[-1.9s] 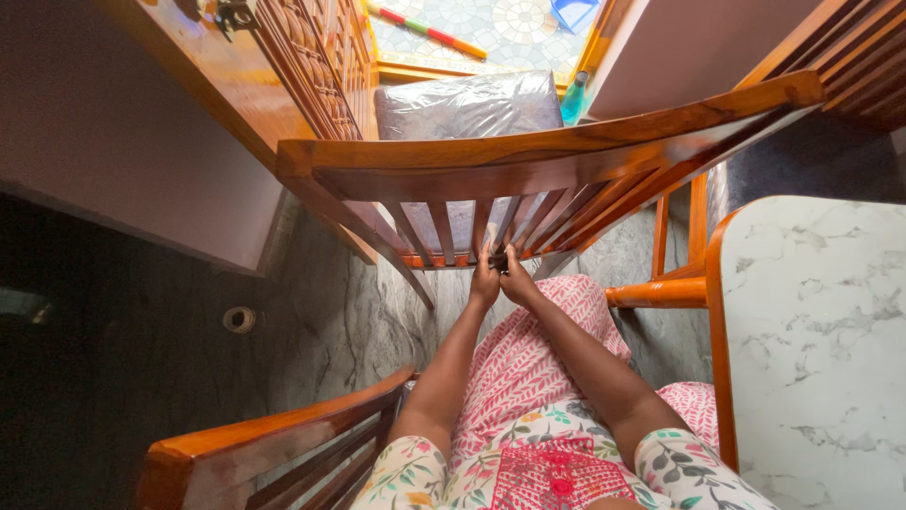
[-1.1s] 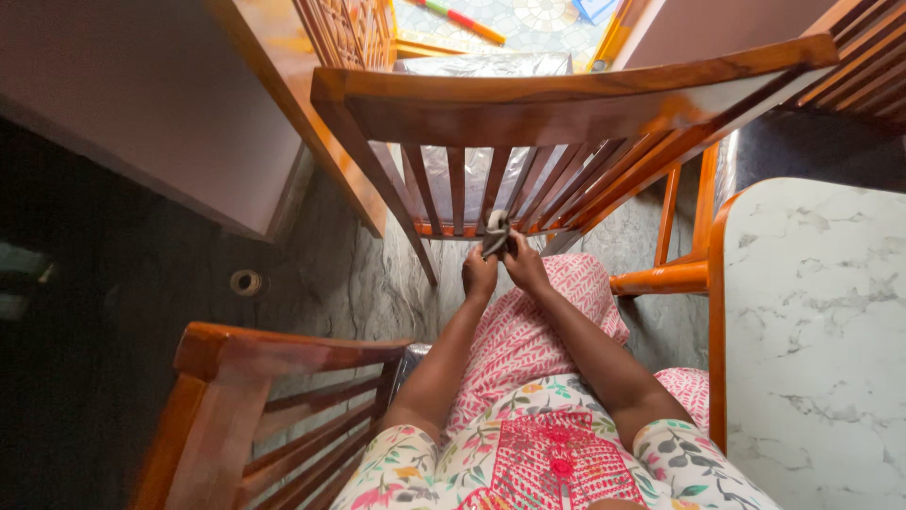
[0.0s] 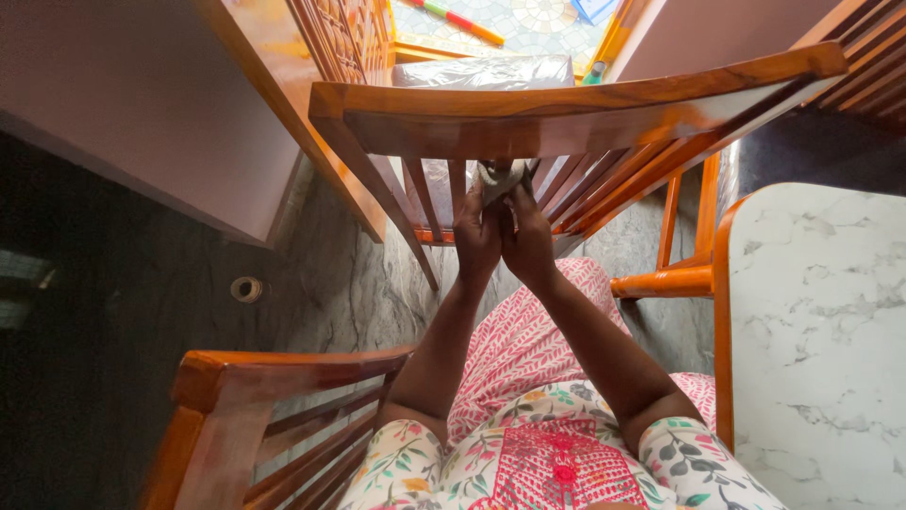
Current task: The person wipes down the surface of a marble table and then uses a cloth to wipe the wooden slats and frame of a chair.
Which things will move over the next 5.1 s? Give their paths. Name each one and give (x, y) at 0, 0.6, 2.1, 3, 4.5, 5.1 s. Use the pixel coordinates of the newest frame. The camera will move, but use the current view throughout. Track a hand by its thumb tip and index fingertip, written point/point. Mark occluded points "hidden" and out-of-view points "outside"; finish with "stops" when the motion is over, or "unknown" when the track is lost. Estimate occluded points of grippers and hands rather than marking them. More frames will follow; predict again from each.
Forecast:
grey cleaning cloth: (503, 178) (486, 225) (450, 272) (451, 209) (442, 260) (436, 257)
left hand: (492, 200)/(484, 173) (478, 232)/(473, 212) (447, 277)/(438, 260) (448, 236)/(425, 198) (435, 261)/(429, 244) (422, 268)/(421, 252)
right hand: (502, 206)/(508, 179) (488, 234)/(492, 227) (453, 288)/(445, 268) (468, 241)/(471, 208) (452, 281)/(453, 249) (460, 279)/(454, 256)

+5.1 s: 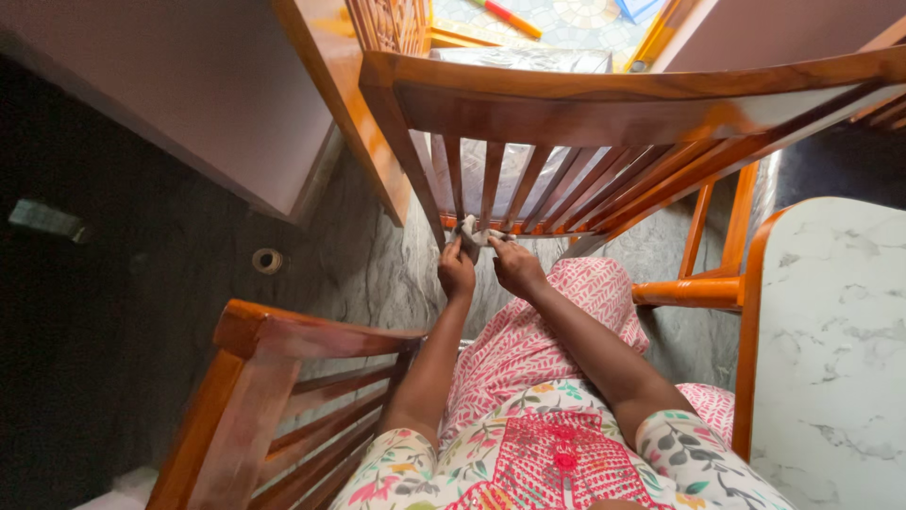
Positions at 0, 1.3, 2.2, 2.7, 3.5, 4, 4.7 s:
grey cleaning cloth: (474, 238) (436, 216) (445, 248) (441, 260) (415, 202) (418, 191) (422, 221)
left hand: (460, 249)/(459, 233) (430, 227)/(427, 206) (438, 251)/(437, 237) (442, 269)/(429, 260) (437, 197)/(385, 169) (442, 177)/(430, 178) (443, 205)/(421, 204)
right hand: (497, 260)/(492, 237) (444, 249)/(449, 206) (454, 275)/(457, 239) (459, 280)/(457, 250) (460, 245)/(462, 218) (490, 233)/(492, 224) (478, 235)/(487, 217)

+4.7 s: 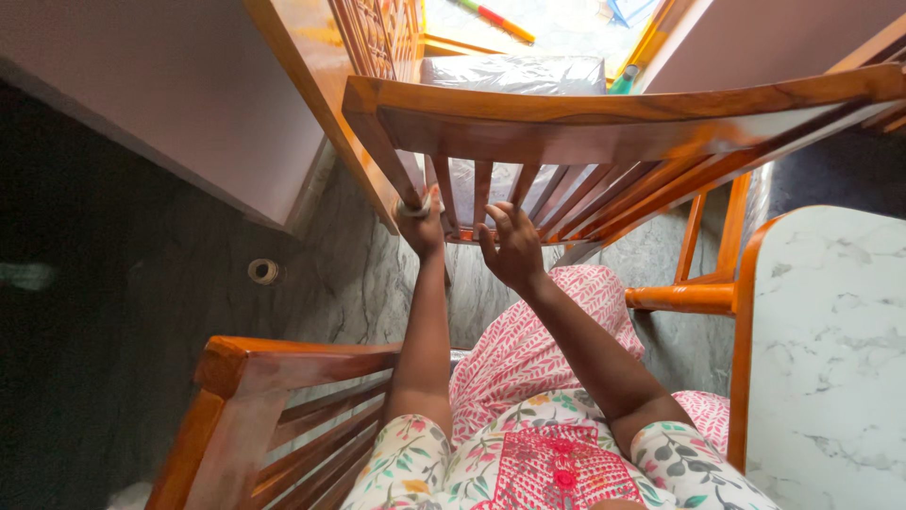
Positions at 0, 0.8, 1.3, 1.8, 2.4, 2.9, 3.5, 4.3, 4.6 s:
grey cleaning cloth: (416, 210) (407, 213) (409, 228) (415, 235) (417, 242) (493, 247) (504, 238) (466, 266) (473, 267)
left hand: (438, 193)/(414, 192) (423, 200)/(410, 200) (426, 214)/(415, 214) (426, 217)/(413, 221) (445, 220)/(429, 217) (493, 223)/(490, 218) (506, 222)/(510, 218) (477, 266)/(478, 268) (494, 281)/(489, 276)
right hand: (480, 226)/(490, 206) (478, 247)/(481, 233) (482, 251)/(483, 240) (483, 251)/(485, 244) (491, 244)/(494, 240) (508, 233)/(518, 224) (504, 234)/(516, 225) (476, 280)/(471, 262) (492, 298)/(492, 250)

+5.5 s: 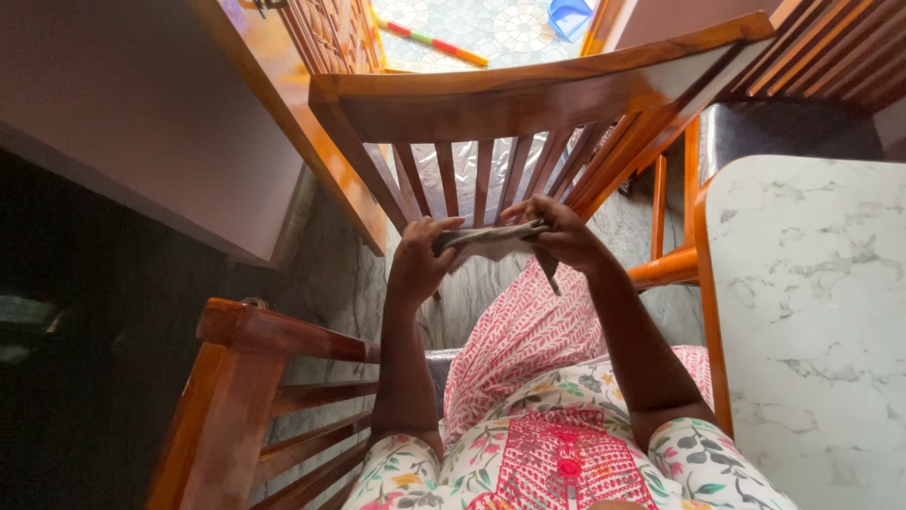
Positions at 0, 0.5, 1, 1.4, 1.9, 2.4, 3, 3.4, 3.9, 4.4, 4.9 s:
grey cleaning cloth: (491, 241) (483, 202) (498, 122) (477, 115) (505, 108) (558, 92) (671, 58) (663, 65) (637, 78) (469, 106) (435, 103)
left hand: (464, 243)/(462, 220) (404, 198)/(409, 163) (393, 92)/(399, 58) (396, 57)/(385, 25) (443, 82)/(429, 101) (521, 78)/(503, 92) (641, 81)/(643, 35) (663, 77)/(638, 59) (617, 83)/(605, 52) (444, 92)/(435, 64) (349, 78)/(326, 50)
right hand: (524, 235)/(529, 222) (573, 171)/(577, 162) (606, 64)/(592, 48) (555, 36)/(562, 11) (458, 111)/(470, 95) (528, 94)/(536, 87) (676, 42)/(667, 50) (680, 29)/(681, 42) (644, 54)/(645, 64) (456, 92)/(475, 84) (391, 131)/(393, 81)

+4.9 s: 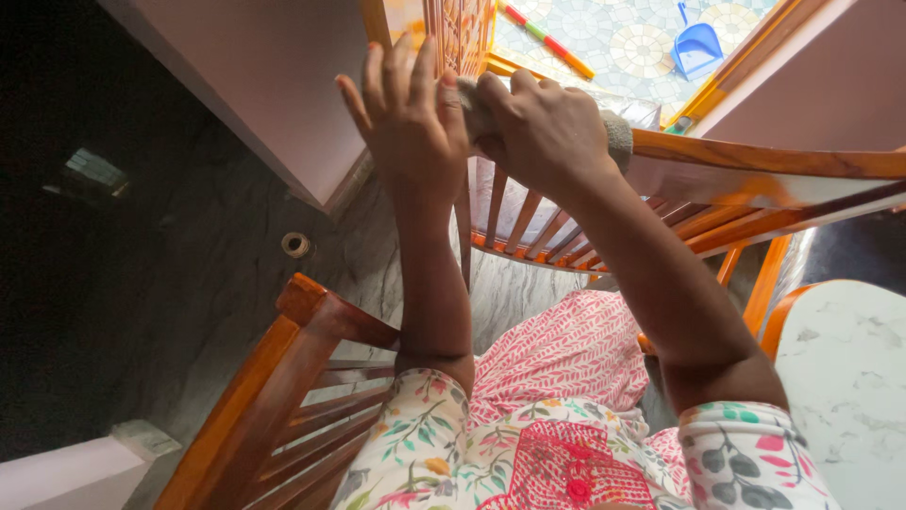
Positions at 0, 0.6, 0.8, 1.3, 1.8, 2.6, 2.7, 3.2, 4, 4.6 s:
grey cleaning cloth: (531, 120) (550, 128) (592, 136) (640, 135) (698, 136) (739, 138) (702, 141) (528, 122) (479, 128) (516, 120)
left hand: (453, 79)/(436, 46) (550, 89)/(519, 106) (597, 106)/(559, 123) (643, 162)/(615, 125) (687, 160)/(666, 130) (730, 160)/(709, 127) (713, 190)/(669, 130) (534, 101)/(494, 100) (474, 87)/(473, 93) (570, 90)/(545, 102)
right hand: (478, 141)/(493, 91) (526, 115)/(564, 129) (574, 163)/(601, 126) (637, 178)/(657, 145) (698, 177)/(710, 135) (722, 179)/(762, 145) (698, 188)/(724, 151) (522, 162)/(557, 140) (485, 137)/(509, 132) (560, 139)/(584, 145)

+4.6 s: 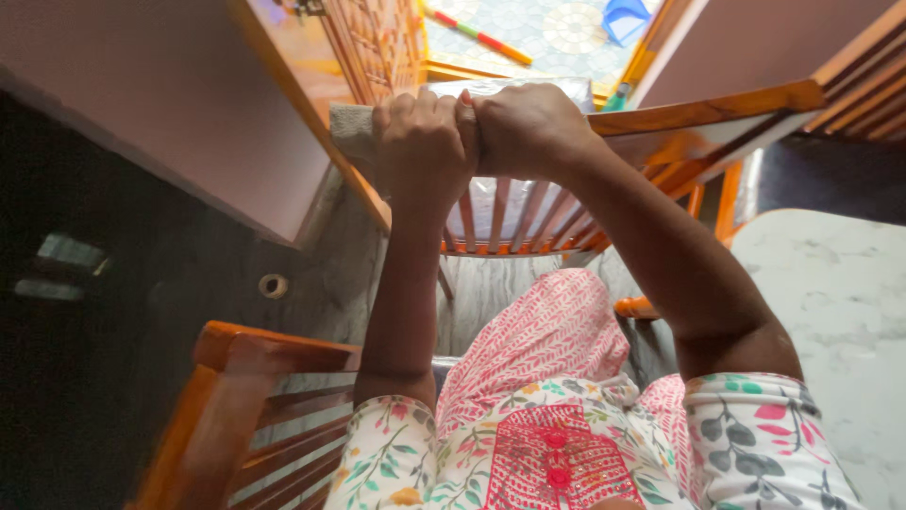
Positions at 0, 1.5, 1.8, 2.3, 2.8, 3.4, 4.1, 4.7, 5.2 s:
grey cleaning cloth: (425, 130) (631, 103) (596, 109) (435, 132) (392, 165) (389, 156) (529, 131) (634, 106) (680, 104)
left hand: (465, 95)/(449, 110) (651, 89)/(642, 85) (590, 125)/(575, 102) (467, 124)/(432, 133) (377, 117)/(383, 134) (368, 125)/(364, 135) (548, 100)/(511, 133) (711, 62)/(674, 90) (753, 70)/(712, 89)
right hand: (472, 142)/(498, 145) (641, 127)/(675, 74) (586, 160)/(619, 110) (448, 162)/(476, 140) (408, 171)/(421, 152) (395, 186)/(420, 148) (533, 167)/(564, 133) (681, 116)/(701, 80) (723, 144)/(742, 47)

